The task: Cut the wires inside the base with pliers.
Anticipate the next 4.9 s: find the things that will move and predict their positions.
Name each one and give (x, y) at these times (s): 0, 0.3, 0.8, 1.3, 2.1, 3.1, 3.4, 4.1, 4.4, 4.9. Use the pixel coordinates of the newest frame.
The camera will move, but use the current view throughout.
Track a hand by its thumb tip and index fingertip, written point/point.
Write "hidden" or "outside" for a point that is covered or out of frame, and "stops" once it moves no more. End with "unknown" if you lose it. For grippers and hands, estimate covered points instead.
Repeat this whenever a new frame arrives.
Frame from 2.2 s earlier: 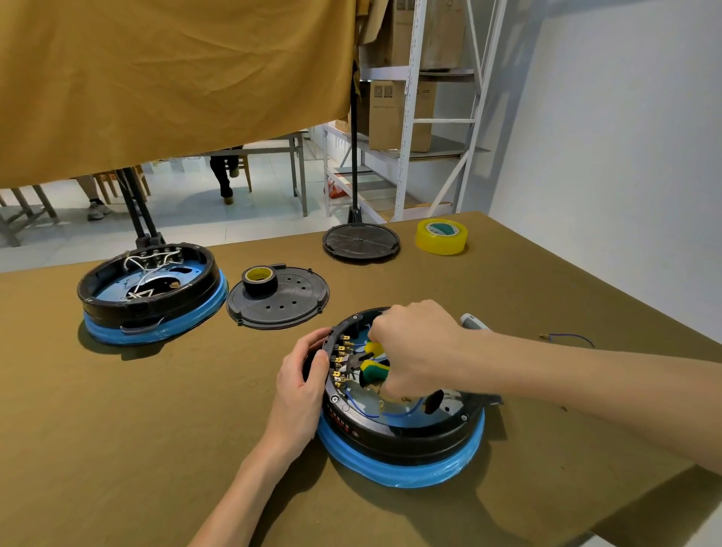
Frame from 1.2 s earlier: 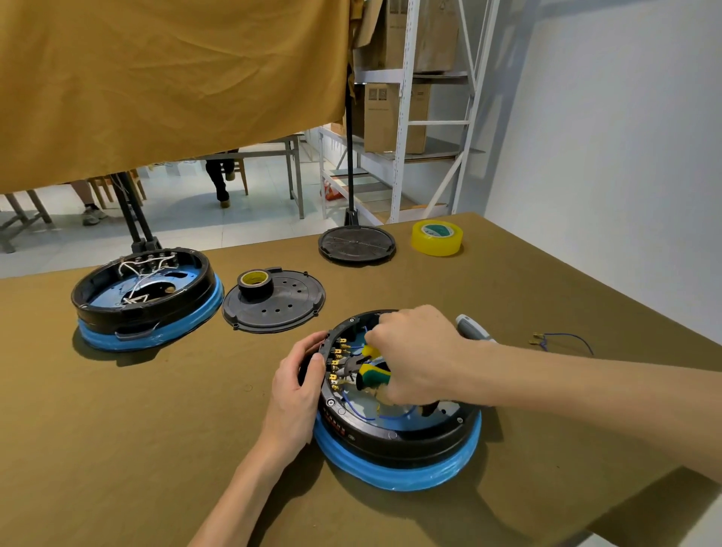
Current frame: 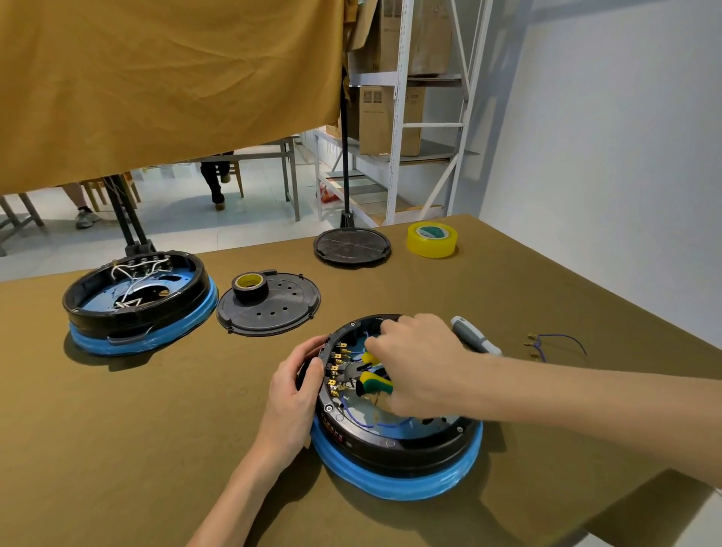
yellow and green cutting pliers: (371, 376) (375, 375) (384, 373) (398, 357) (414, 346) (378, 355) (374, 355) (373, 359) stops
right hand: (374, 381)/(379, 350) (382, 381)/(381, 347) (393, 387)/(375, 342) (396, 380)/(381, 323) (413, 370)/(404, 326) (381, 365)/(399, 345) (379, 362)/(394, 340) (378, 363)/(391, 344) (380, 360)/(390, 347) (384, 363)/(398, 350)

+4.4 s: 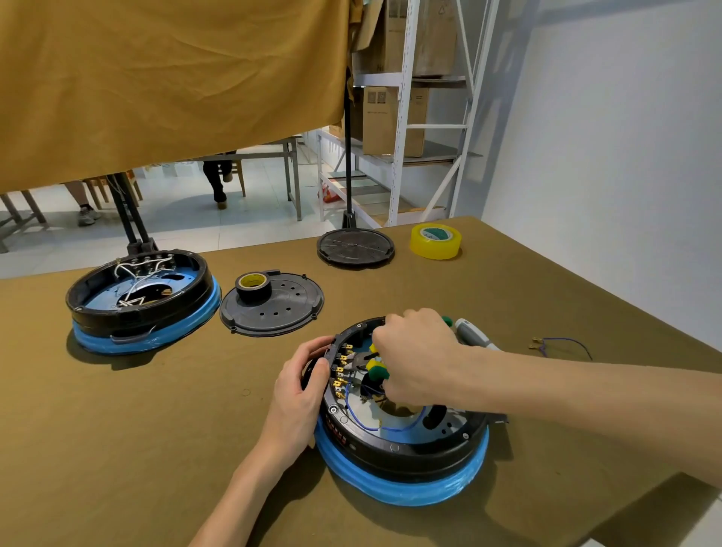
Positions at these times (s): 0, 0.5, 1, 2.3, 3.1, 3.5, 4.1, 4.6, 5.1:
yellow and green cutting pliers: (377, 367) (381, 366) (405, 378) (382, 348) stops
right hand: (385, 363)/(395, 349) (389, 365)/(403, 352) (411, 384)/(428, 365) (387, 354)/(399, 335) (386, 357)/(397, 334) (382, 354)/(392, 331) (382, 355)/(393, 329) (382, 354)/(393, 328) (391, 351)/(399, 335)

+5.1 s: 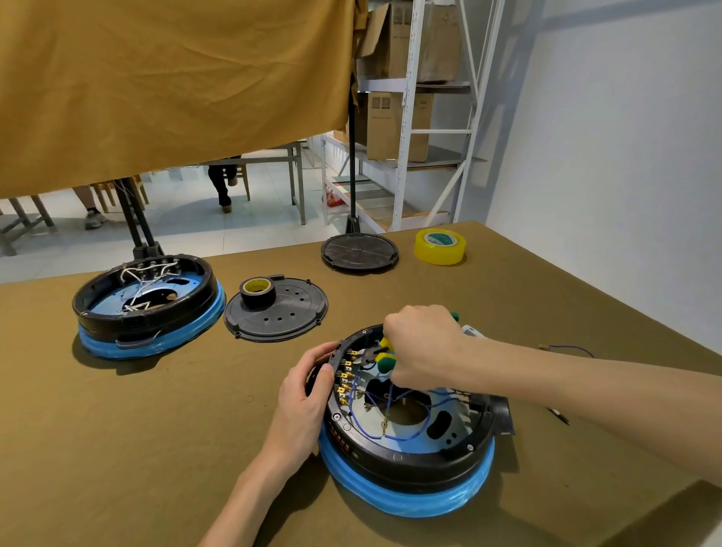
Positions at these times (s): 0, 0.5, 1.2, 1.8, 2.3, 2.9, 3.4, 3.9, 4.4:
yellow and green cutting pliers: (386, 356) (391, 355) (398, 359) (396, 360) (399, 360) (414, 350) (440, 352) (499, 367) (543, 437)
round black and blue base with brass terminals: (406, 421) (406, 420) (407, 425) (407, 427) (407, 427) (406, 426) (406, 425) (401, 426) (391, 428)
left hand: (331, 361)/(337, 339) (331, 361)/(337, 340) (329, 361)/(339, 341) (329, 360)/(340, 341) (329, 360)/(339, 341) (329, 361)/(339, 342) (329, 362)/(341, 342) (322, 367)/(334, 348) (311, 370)/(323, 351)
right hand: (395, 358)/(404, 343) (392, 363)/(401, 343) (395, 366)/(408, 350) (397, 366)/(409, 351) (402, 370)/(412, 355) (408, 361)/(403, 330) (422, 369)/(423, 335) (477, 376)/(488, 361) (381, 375)/(376, 368)

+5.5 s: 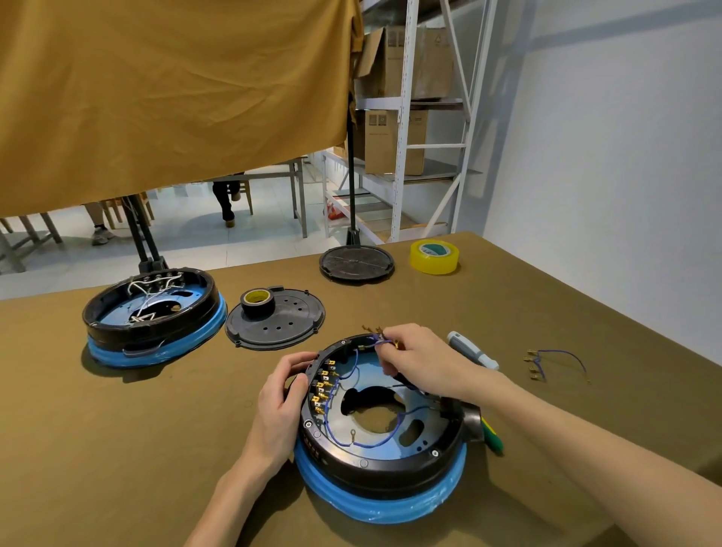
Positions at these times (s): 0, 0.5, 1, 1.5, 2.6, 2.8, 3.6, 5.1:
yellow and green cutting pliers: (490, 433) (490, 433) (490, 433) (490, 433) (454, 325) (397, 340) (365, 362) (357, 374)
blue wire bunch with brass terminals: (386, 343) (405, 312) (522, 333) (560, 380) stops
right hand: (376, 342)/(385, 366) (394, 296)/(394, 313) (518, 334)/(521, 351) (440, 345)/(441, 351) (445, 288)/(425, 291) (396, 306)/(367, 326) (366, 379)/(380, 352) (352, 387)/(375, 371)

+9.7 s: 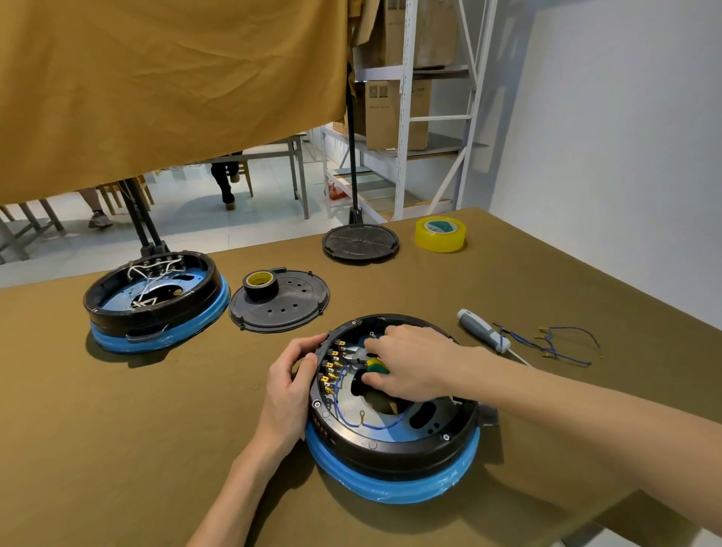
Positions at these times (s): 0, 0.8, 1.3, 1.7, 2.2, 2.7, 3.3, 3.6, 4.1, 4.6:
right hand: (360, 373)/(382, 360) (353, 369)/(369, 347) (359, 372)/(378, 354) (354, 369)/(382, 356) (354, 371)/(380, 353) (355, 371)/(378, 352) (356, 371)/(379, 355) (356, 374)/(385, 361) (355, 370)/(388, 356) (358, 374)/(382, 353)

